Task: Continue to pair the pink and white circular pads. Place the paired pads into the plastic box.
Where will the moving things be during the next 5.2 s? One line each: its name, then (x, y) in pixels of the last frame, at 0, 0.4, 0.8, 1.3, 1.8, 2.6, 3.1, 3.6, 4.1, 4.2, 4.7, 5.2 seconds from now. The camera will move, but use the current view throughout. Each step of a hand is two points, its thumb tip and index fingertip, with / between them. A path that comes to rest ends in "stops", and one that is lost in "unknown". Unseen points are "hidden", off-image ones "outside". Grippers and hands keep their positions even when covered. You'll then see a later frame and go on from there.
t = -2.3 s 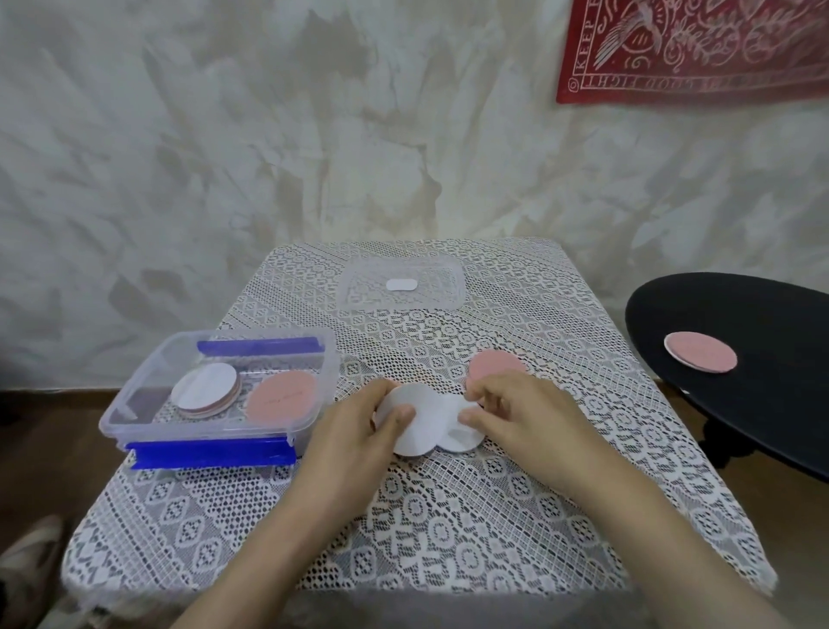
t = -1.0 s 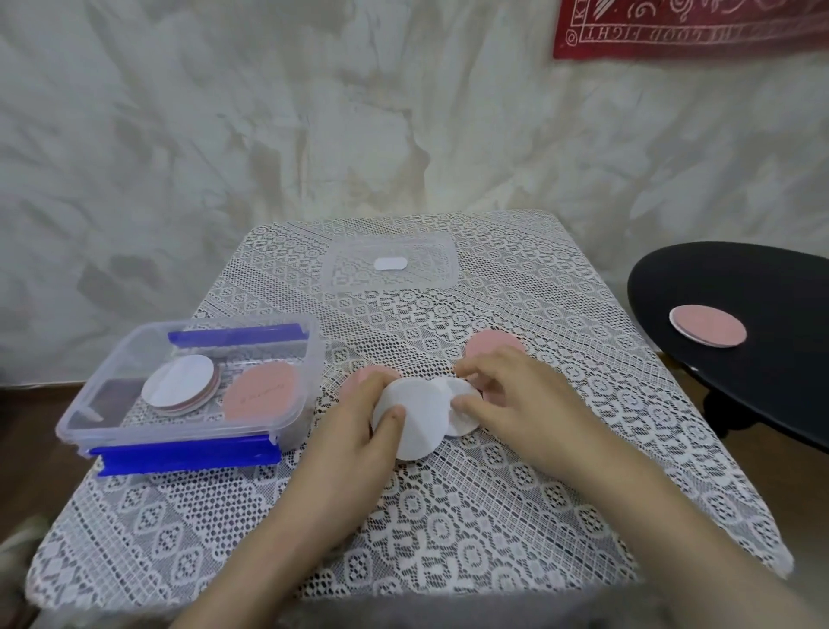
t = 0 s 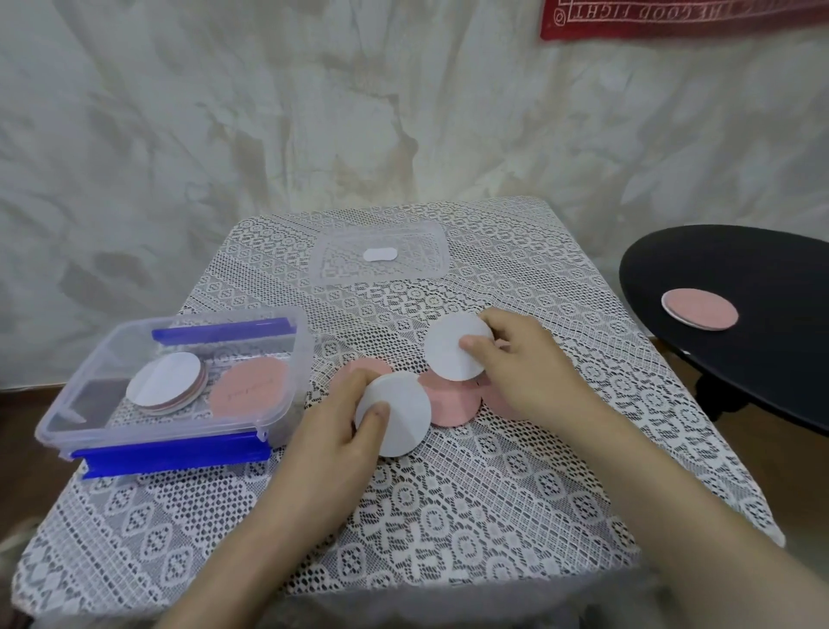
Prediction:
white round pad: (394, 412) (414, 453) (404, 442) (405, 449) (301, 414) hidden hidden hidden hidden hidden hidden hidden
white round pad: (457, 346) (417, 441) (406, 446) (407, 451) (302, 419) (126, 364) (151, 382) (162, 377) stops
left hand: (382, 398)/(400, 388) (425, 439)/(427, 431) (403, 444)/(408, 422) (398, 455)/(390, 452) (296, 414)/(301, 395) (79, 394)/(67, 356) (65, 392)/(56, 345) (79, 394)/(70, 353) (143, 371)/(125, 342) (184, 369)/(163, 350) (408, 360)/(388, 340) (448, 370)/(436, 356)
right hand: (466, 335)/(470, 350) (424, 437)/(426, 436) (430, 438)/(425, 431) (422, 453)/(438, 468) (323, 412)/(309, 391) (147, 343)/(144, 344) (129, 394)/(165, 361) (146, 408)/(163, 354) (160, 377)/(200, 346) (199, 367)/(233, 339) (440, 345)/(454, 333) (493, 358)/(489, 346)

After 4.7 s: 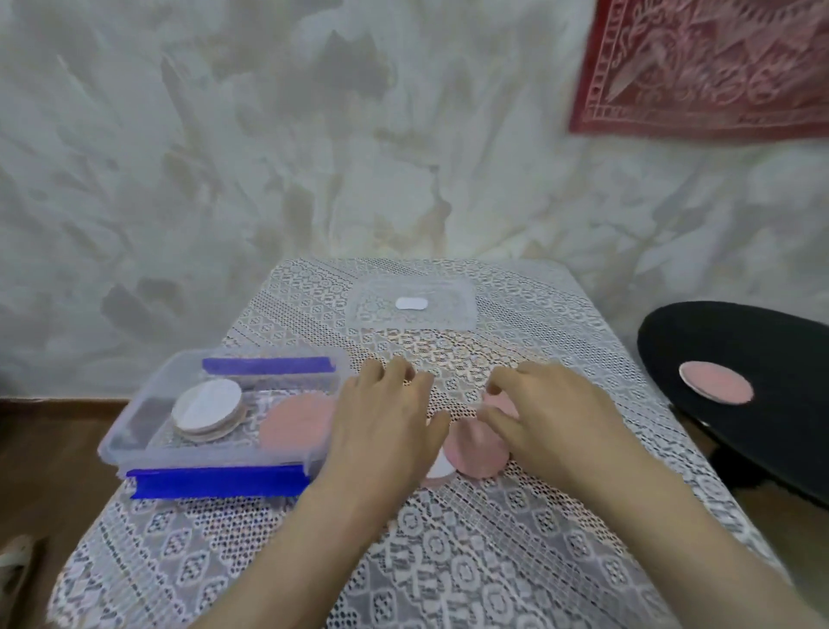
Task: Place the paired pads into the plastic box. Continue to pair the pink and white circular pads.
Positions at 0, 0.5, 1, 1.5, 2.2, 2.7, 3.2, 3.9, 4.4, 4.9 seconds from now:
pink round pad: (512, 395) (512, 395) (509, 387) (469, 436) (452, 427) (464, 433) hidden hidden hidden hidden
pink round pad: (539, 442) (539, 442) (539, 442) (536, 433) (532, 419) (468, 429) (432, 428) (436, 456) hidden hidden
pink round pad: (475, 447) (475, 447) (475, 447) (475, 447) (475, 447) (475, 447) (479, 446) (477, 455) (439, 502) (434, 491)
left hand: (445, 409)/(423, 388) (481, 422)/(466, 407) (460, 426)/(458, 398) (468, 415)/(461, 420) (443, 406)/(455, 407) (467, 413)/(473, 407) (421, 412)/(430, 413) (431, 433)/(450, 439) (440, 477)/(445, 468) (434, 490)/(428, 489)
right hand: (477, 397)/(488, 387) (522, 413)/(517, 402) (508, 376)/(524, 377) (478, 417)/(483, 439) (531, 400)/(539, 411) (471, 410)/(471, 419) (469, 463)/(477, 429) (495, 438)/(499, 442) (452, 486)/(455, 489) (451, 487)/(454, 497)

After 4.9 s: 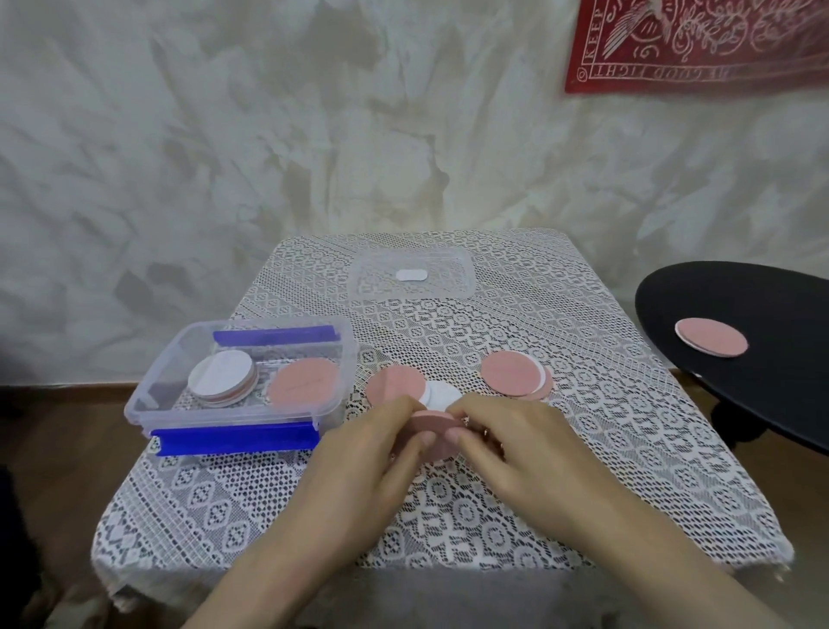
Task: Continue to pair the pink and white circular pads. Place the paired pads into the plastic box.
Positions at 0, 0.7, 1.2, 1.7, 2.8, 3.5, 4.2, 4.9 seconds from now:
pink round pad: (433, 436) (308, 392) (204, 363) (208, 378) (220, 367) stops
pink round pad: (510, 372) (510, 372) (510, 372) (510, 372) (510, 372) (510, 372) (516, 369) (474, 399)
left hand: (433, 436)/(428, 436) (323, 384)/(327, 375) (165, 367)/(173, 347) (167, 369)/(162, 335) (200, 356)/(188, 334) (443, 347)/(424, 335) (483, 381)/(472, 366) (471, 384)/(466, 363)
right hand: (448, 433)/(453, 443) (341, 381)/(337, 378) (238, 345)/(233, 344) (230, 361)/(236, 357) (239, 345)/(254, 332) (477, 340)/(487, 326) (510, 375)/(525, 348) (480, 379)/(481, 396)

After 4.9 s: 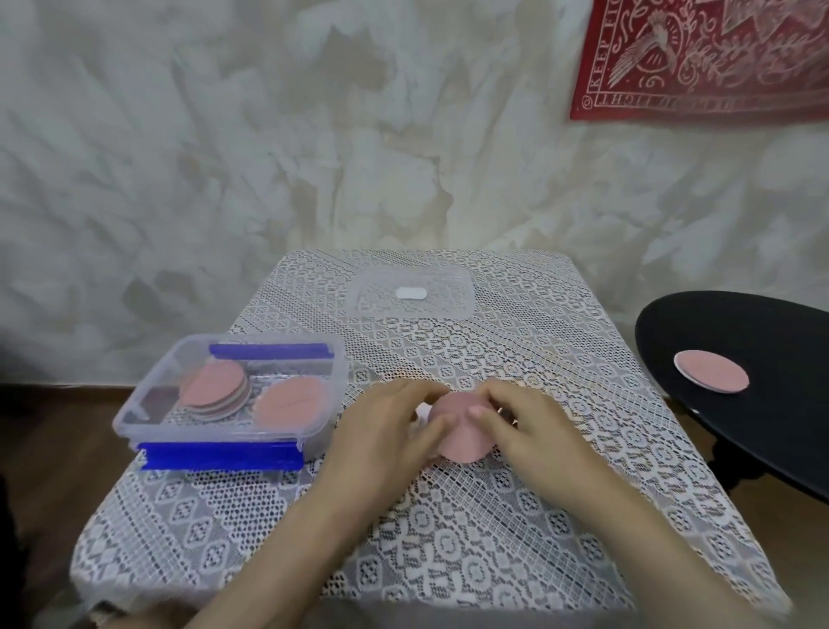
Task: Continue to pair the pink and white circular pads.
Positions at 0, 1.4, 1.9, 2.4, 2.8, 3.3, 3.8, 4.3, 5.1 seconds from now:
pink round pad: (461, 427) (435, 403) (428, 414) hidden hidden hidden hidden hidden hidden
white round pad: hidden (508, 402) (475, 407) (440, 414) (424, 391) (457, 390) (470, 382) (450, 397) hidden
pink round pad: hidden (512, 433) (512, 433) (511, 423) (509, 416) (517, 415) (521, 418) (497, 409) (419, 454)
left hand: (458, 412)/(455, 389) (420, 399)/(434, 389) (408, 400)/(436, 395) (437, 399)/(447, 391) (416, 380)/(424, 381) (450, 379)/(457, 375) (462, 373)/(470, 364) (434, 383)/(454, 377) (406, 450)/(419, 441)
right hand: (468, 406)/(469, 423) (504, 388)/(515, 383) (494, 396)/(484, 404) (459, 398)/(452, 410) (498, 413)/(507, 379) (511, 414)/(521, 391) (519, 414)/(521, 392) (513, 403)/(510, 408) (438, 458)/(438, 461)

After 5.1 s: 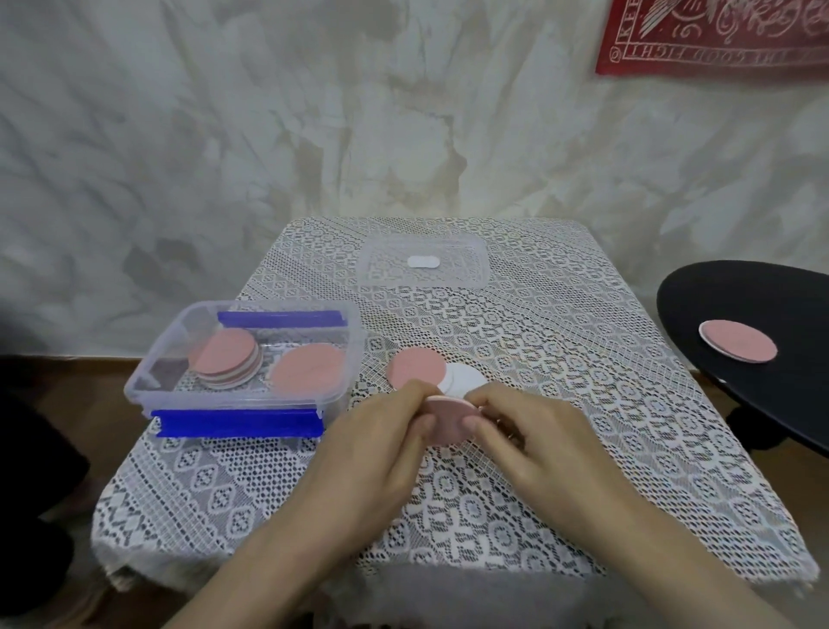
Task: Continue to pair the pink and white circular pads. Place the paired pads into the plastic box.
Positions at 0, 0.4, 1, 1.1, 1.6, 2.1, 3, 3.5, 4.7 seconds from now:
pink round pad: (447, 421) (390, 409) (248, 358) (230, 350) (215, 351) (215, 348) (221, 346) stops
white round pad: (464, 381) (464, 381) (464, 381) (464, 381) (464, 381) (464, 381) (464, 381) (464, 381) (524, 370)
left hand: (431, 417)/(445, 409) (383, 406)/(393, 400) (197, 356)/(205, 343) (179, 352)/(183, 329) (171, 351)/(158, 310) (167, 353)/(157, 308) (296, 329)/(287, 301) (460, 369)/(452, 349) (496, 393)/(482, 363)
right hand: (465, 425)/(464, 429) (418, 409)/(408, 404) (281, 343)/(275, 340) (264, 335)/(258, 335) (239, 337)/(241, 331) (230, 366)/(236, 339) (335, 332)/(355, 323) (470, 378)/(469, 364) (531, 349)/(529, 354)

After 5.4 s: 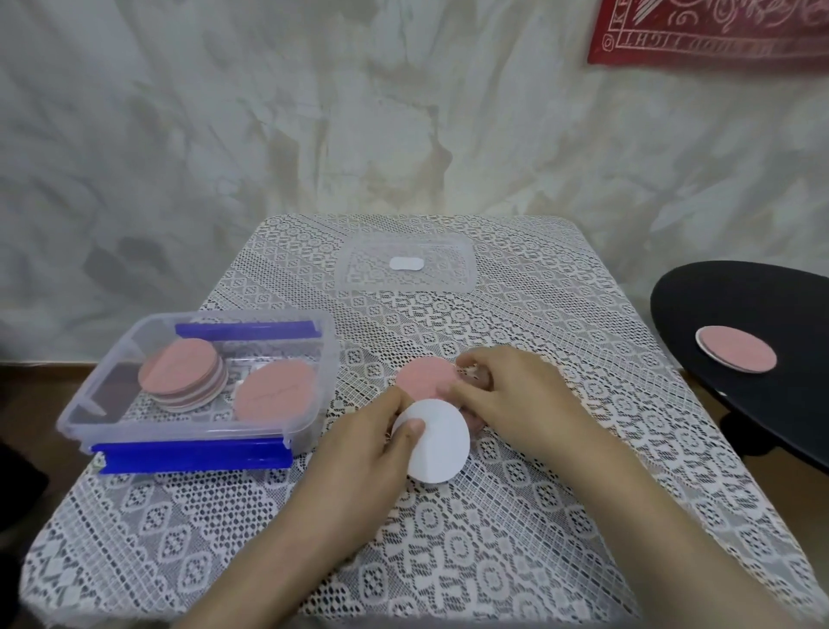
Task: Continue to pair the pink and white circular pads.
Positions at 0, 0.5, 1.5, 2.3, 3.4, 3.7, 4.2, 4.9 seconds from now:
pink round pad: (427, 380) (464, 354) (429, 431) (413, 426) hidden hidden hidden hidden
white round pad: (445, 389) (445, 389) (445, 389) (450, 382) (411, 479) (414, 476) (401, 479) (62, 411)
left hand: (420, 413)/(418, 430) (420, 404)/(425, 408) (417, 420)/(426, 412) (402, 413)/(416, 413) (426, 445)/(424, 432) (428, 445)/(422, 442) (417, 446)/(403, 453) (165, 380)/(169, 357)
right hand: (438, 382)/(452, 364) (471, 358)/(489, 367) (457, 400)/(452, 420) (472, 375)/(482, 372) (438, 455)/(431, 444) (438, 452)/(435, 457) (433, 447)/(430, 446) (219, 378)/(206, 359)

